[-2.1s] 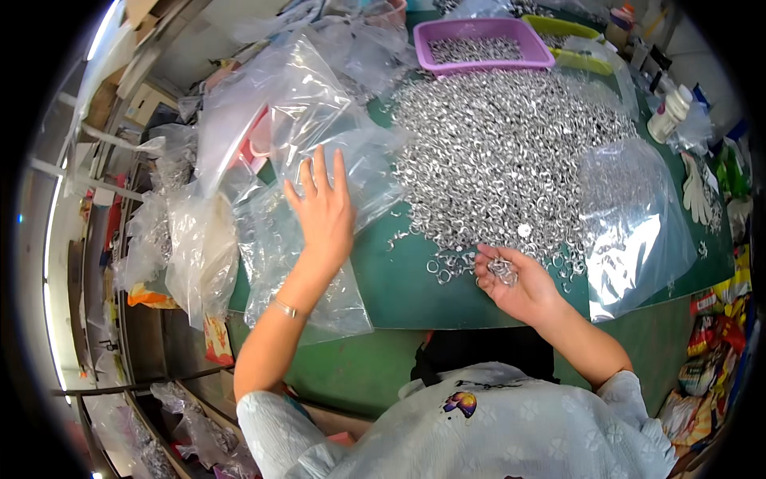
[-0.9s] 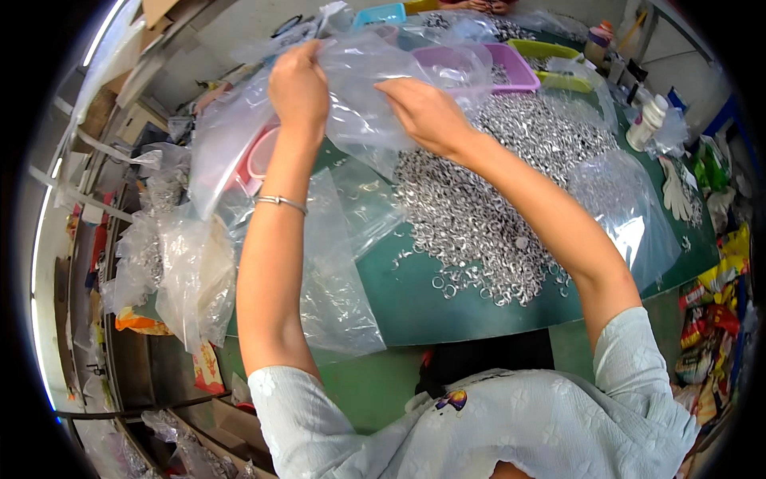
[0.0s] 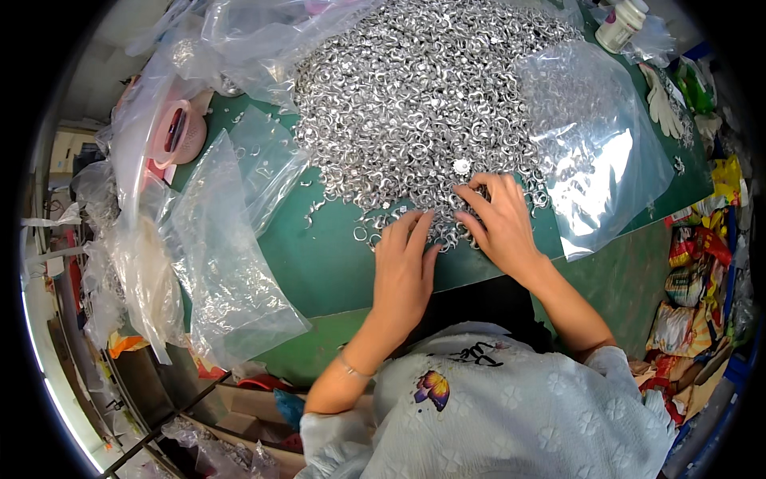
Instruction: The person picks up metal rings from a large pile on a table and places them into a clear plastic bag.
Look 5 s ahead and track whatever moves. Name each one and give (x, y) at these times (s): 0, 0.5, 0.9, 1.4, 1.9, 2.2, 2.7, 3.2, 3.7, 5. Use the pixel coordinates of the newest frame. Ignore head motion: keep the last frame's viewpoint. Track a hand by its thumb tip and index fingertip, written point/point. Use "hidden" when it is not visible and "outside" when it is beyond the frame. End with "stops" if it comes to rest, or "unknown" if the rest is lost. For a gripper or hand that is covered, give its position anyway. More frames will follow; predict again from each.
handful of silver metal rings: hidden hidden hidden hidden (505, 218) (511, 219) (522, 220) (485, 245) (539, 220) hidden
left hand: (437, 252)/(435, 217) (396, 237)/(398, 218) (416, 247)/(417, 228) (424, 246)/(423, 229) (421, 257)/(429, 247) (448, 260)/(445, 243) (437, 254)/(428, 242) (422, 256)/(412, 241) (415, 244)/(415, 238) (415, 230)/(427, 231)
right hand: (462, 216)/(462, 191) (511, 191)/(515, 183) (464, 200)/(470, 196) (467, 203)/(469, 193) (504, 214)/(494, 216) (473, 248)/(471, 231) (522, 214)/(516, 215) (485, 254)/(486, 242) (540, 198)/(523, 210) (530, 226)/(536, 214)

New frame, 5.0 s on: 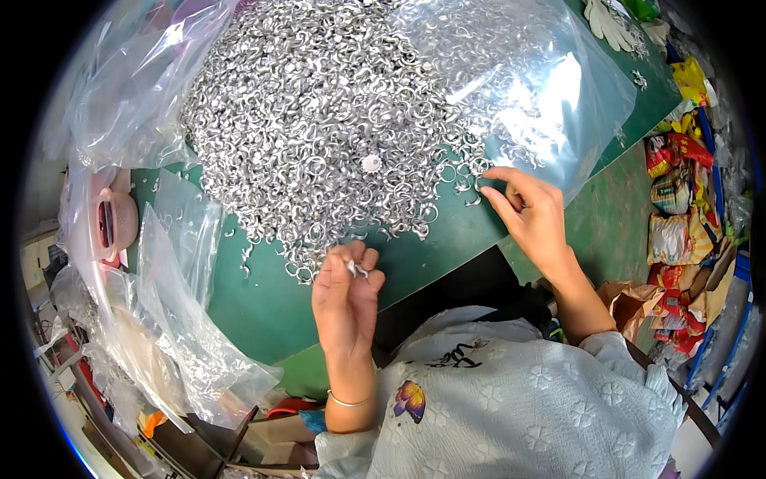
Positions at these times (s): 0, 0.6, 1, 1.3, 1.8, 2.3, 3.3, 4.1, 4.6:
handful of silver metal rings: (357, 268) hidden hidden hidden hidden hidden (377, 224) (348, 239) (345, 255)
handful of silver metal rings: hidden hidden (492, 161) hidden hidden hidden (486, 181) (478, 190) (472, 195)
left hand: (344, 250)/(358, 246) (393, 224)/(384, 205) (378, 222)/(373, 209) (372, 232)/(363, 217) (400, 210)/(388, 201) (403, 209)/(394, 202) (366, 207)/(372, 197) (367, 220)/(364, 206) (363, 242)/(356, 227)
right hand: (480, 199)/(483, 183) (449, 158)/(451, 137) (467, 153)/(472, 149) (436, 154)/(437, 142) (478, 139)/(479, 135) (481, 141)/(479, 134) (474, 150)/(470, 170) (442, 187)/(452, 181) (454, 158)/(472, 183)

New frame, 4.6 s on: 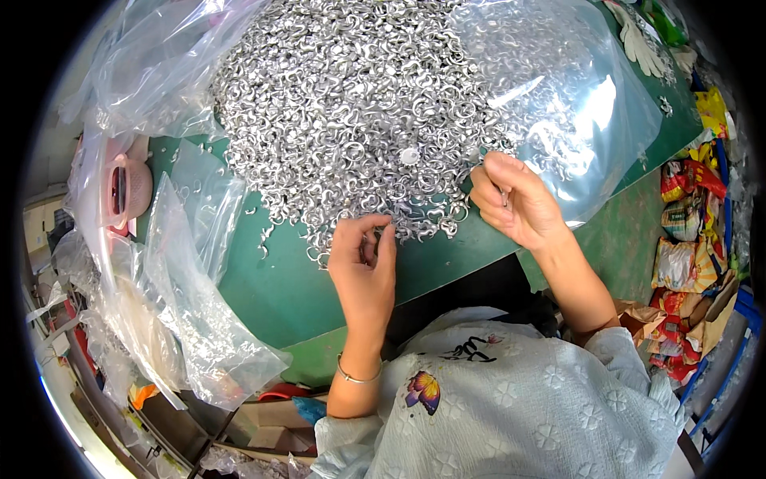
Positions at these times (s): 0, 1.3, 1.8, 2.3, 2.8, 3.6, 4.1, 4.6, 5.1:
handful of silver metal rings: (370, 244) hidden (344, 265) hidden hidden hidden hidden (377, 266) (385, 259)
handful of silver metal rings: (504, 199) (433, 222) (453, 214) (474, 206) (481, 198) (491, 185) (500, 202) (508, 218) hidden
left hand: (389, 233)/(384, 218) (379, 232)/(382, 229) (352, 251)/(346, 243) (397, 236)/(388, 220) (386, 246)/(382, 241) (394, 250)/(392, 233) (393, 247)/(386, 243) (375, 244)/(386, 242) (434, 215)/(433, 205)
right hand: (490, 161)/(505, 187) (406, 232)/(396, 212) (396, 219)/(396, 205) (472, 165)/(463, 188) (443, 204)/(443, 191) (463, 183)/(461, 179) (476, 222)/(470, 221) (475, 204)/(472, 206) (471, 215)/(474, 206)

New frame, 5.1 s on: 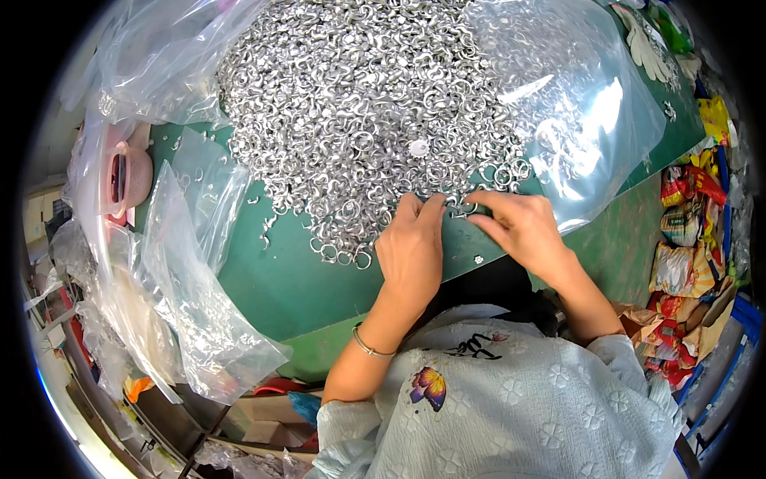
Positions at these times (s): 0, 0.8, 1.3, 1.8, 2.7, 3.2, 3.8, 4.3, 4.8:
handful of silver metal rings: (390, 252) (402, 240) (424, 310) hidden hidden (348, 282) (369, 295) (354, 266) (341, 239)
left hand: (439, 209)/(439, 199) (387, 219)/(409, 218) (427, 287)/(442, 262) (374, 268)/(365, 261) (360, 249)/(355, 238) (345, 255)/(355, 267) (360, 263)/(378, 263) (362, 228)/(353, 216) (362, 207)/(339, 191)
right hand: (477, 210)/(480, 201) (517, 174)/(511, 179) (480, 261)/(479, 248) (411, 240)/(407, 229) (413, 220)/(422, 219) (384, 218)/(389, 209) (418, 159)/(427, 195) (391, 198)/(397, 189) (391, 191)/(384, 175)

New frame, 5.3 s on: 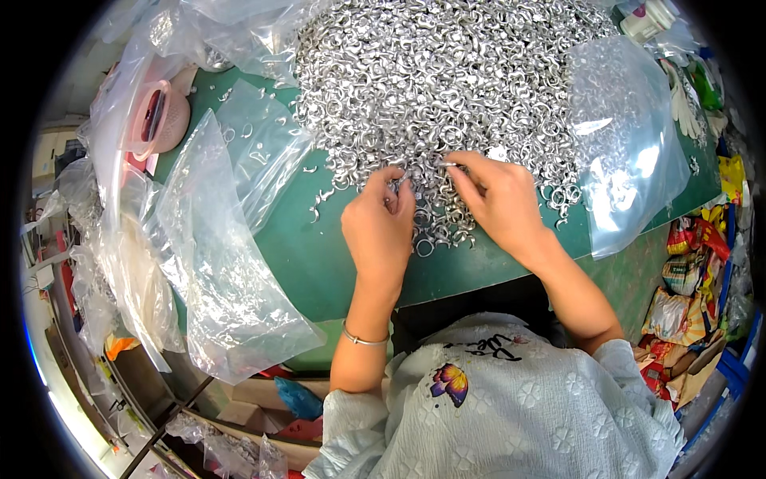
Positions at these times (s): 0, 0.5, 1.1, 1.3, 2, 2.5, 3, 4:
handful of silver metal rings: (390, 199) (386, 226) (375, 195) (396, 227) (421, 225) (418, 194) (414, 161) (438, 169)
handful of silver metal rings: hidden (511, 198) (516, 175) (517, 168) (535, 175) hidden hidden hidden
left hand: (404, 184)/(397, 176) (387, 205)/(402, 201) (397, 173)/(389, 170) (381, 198)/(406, 205) (424, 189)/(430, 170) (459, 123)/(452, 112) (407, 120)/(422, 128) (420, 127)/(448, 112)
right hand: (454, 173)/(454, 164) (495, 142)/(493, 172) (463, 173)/(463, 161) (480, 165)/(481, 146) (504, 165)/(502, 152) (490, 118)/(491, 103) (510, 92)/(506, 92) (499, 92)/(499, 87)

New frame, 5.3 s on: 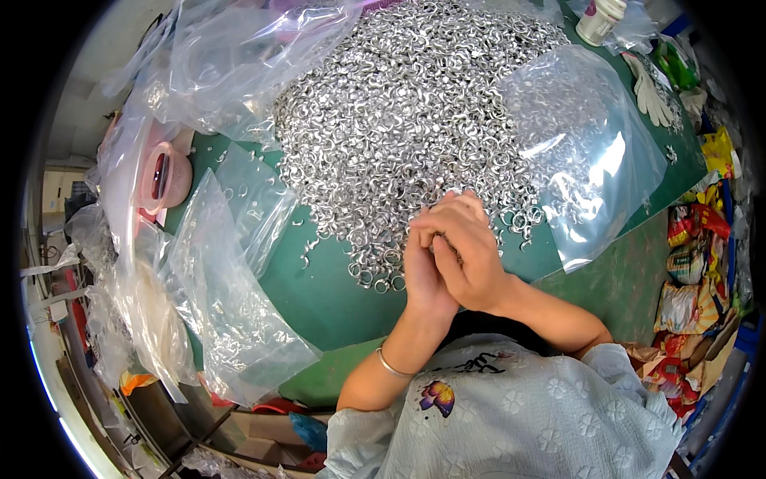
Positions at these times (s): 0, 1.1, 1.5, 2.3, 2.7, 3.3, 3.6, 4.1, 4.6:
handful of silver metal rings: hidden (408, 245) (372, 228) (394, 245) (389, 246) (407, 266) (403, 269) (402, 265) (397, 269)
left hand: (420, 211)/(447, 197) (401, 201)/(424, 211) (363, 187)/(382, 188) (390, 206)/(407, 200) (381, 214)/(399, 204) (404, 230)/(427, 233) (399, 236)/(419, 232) (394, 230)/(417, 228) (397, 236)/(412, 229)
right hand: (441, 231)/(420, 223) (419, 150)/(415, 143) (418, 158)/(406, 151) (405, 166)/(401, 158) (412, 160)/(409, 151) (427, 197)/(421, 183) (409, 193)/(399, 184) (397, 210)/(395, 195) (396, 195)/(394, 182)

